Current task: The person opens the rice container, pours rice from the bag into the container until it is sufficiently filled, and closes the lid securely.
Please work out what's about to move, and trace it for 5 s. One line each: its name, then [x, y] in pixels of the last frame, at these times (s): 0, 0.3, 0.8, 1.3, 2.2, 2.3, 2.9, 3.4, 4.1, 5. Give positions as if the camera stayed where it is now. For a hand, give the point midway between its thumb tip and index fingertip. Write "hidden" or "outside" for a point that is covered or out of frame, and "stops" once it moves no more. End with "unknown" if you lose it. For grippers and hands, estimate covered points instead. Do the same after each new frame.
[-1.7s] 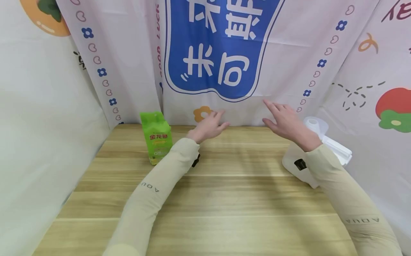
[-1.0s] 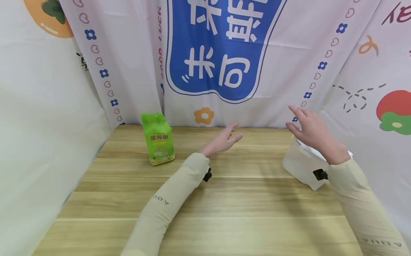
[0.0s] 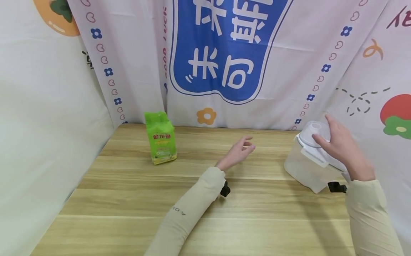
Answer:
translucent rice container with white lid: [313, 159] [313, 159] [313, 159] [314, 160] [306, 157] [304, 155] [291, 156] [274, 154] [260, 159] [235, 154]
left hand: [248, 141] [250, 142] [253, 143] [260, 144] [272, 144] [273, 144] [266, 145] [252, 147] [239, 151] [217, 150]
right hand: [312, 123] [315, 127] [317, 142] [320, 150] [314, 143] [313, 143] [297, 142] [280, 140] [264, 147] [237, 144]

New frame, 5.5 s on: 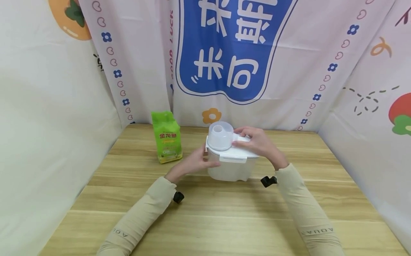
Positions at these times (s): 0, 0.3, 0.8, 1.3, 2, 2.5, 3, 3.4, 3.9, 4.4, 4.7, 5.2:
left hand: [213, 150] [212, 150] [211, 149] [209, 148] [204, 138] [207, 128] [209, 124] [211, 125] stops
right hand: [232, 143] [229, 142] [230, 142] [237, 142] [238, 153] [236, 156] [235, 158] [235, 158] [235, 157] [232, 154] [229, 153] [227, 153]

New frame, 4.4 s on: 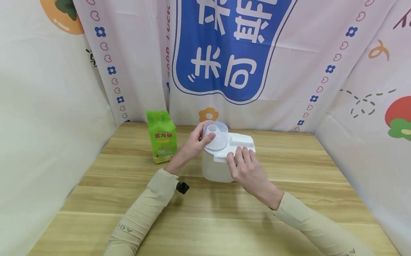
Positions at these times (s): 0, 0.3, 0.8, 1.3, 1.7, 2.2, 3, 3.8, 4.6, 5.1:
left hand: [209, 128] [208, 128] [209, 128] [209, 128] [209, 127] [209, 127] [209, 127] [207, 128] [205, 137] [205, 144]

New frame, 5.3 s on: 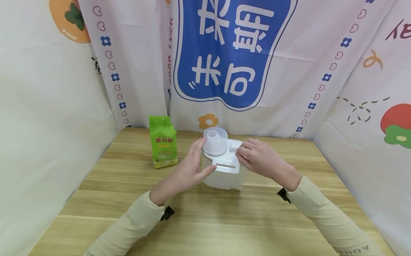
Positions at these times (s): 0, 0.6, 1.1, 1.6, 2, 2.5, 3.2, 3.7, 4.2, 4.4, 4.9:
translucent rice container with white lid: [225, 161] [225, 161] [226, 161] [225, 161] [224, 161] [222, 159] [222, 157] [221, 154] stops
left hand: [206, 151] [204, 156] [203, 154] [205, 149] [205, 146] [205, 142] [203, 138] [201, 135] stops
right hand: [232, 155] [236, 150] [237, 147] [237, 147] [236, 148] [235, 149] [235, 150] [235, 152] [235, 154] [236, 155] [237, 159]

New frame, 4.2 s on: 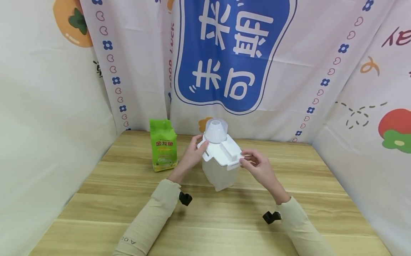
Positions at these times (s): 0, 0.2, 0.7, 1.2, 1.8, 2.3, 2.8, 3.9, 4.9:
left hand: [200, 138] [200, 138] [201, 138] [203, 140] [203, 141] [203, 141] [204, 141] [205, 141] [216, 151]

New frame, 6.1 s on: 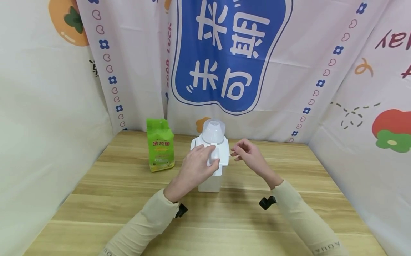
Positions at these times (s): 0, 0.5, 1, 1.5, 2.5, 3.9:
translucent rice container with white lid: [211, 158] [212, 158] [214, 160] [218, 160] stops
right hand: [228, 147] [226, 144] [230, 147] [235, 153] [235, 158] [234, 157]

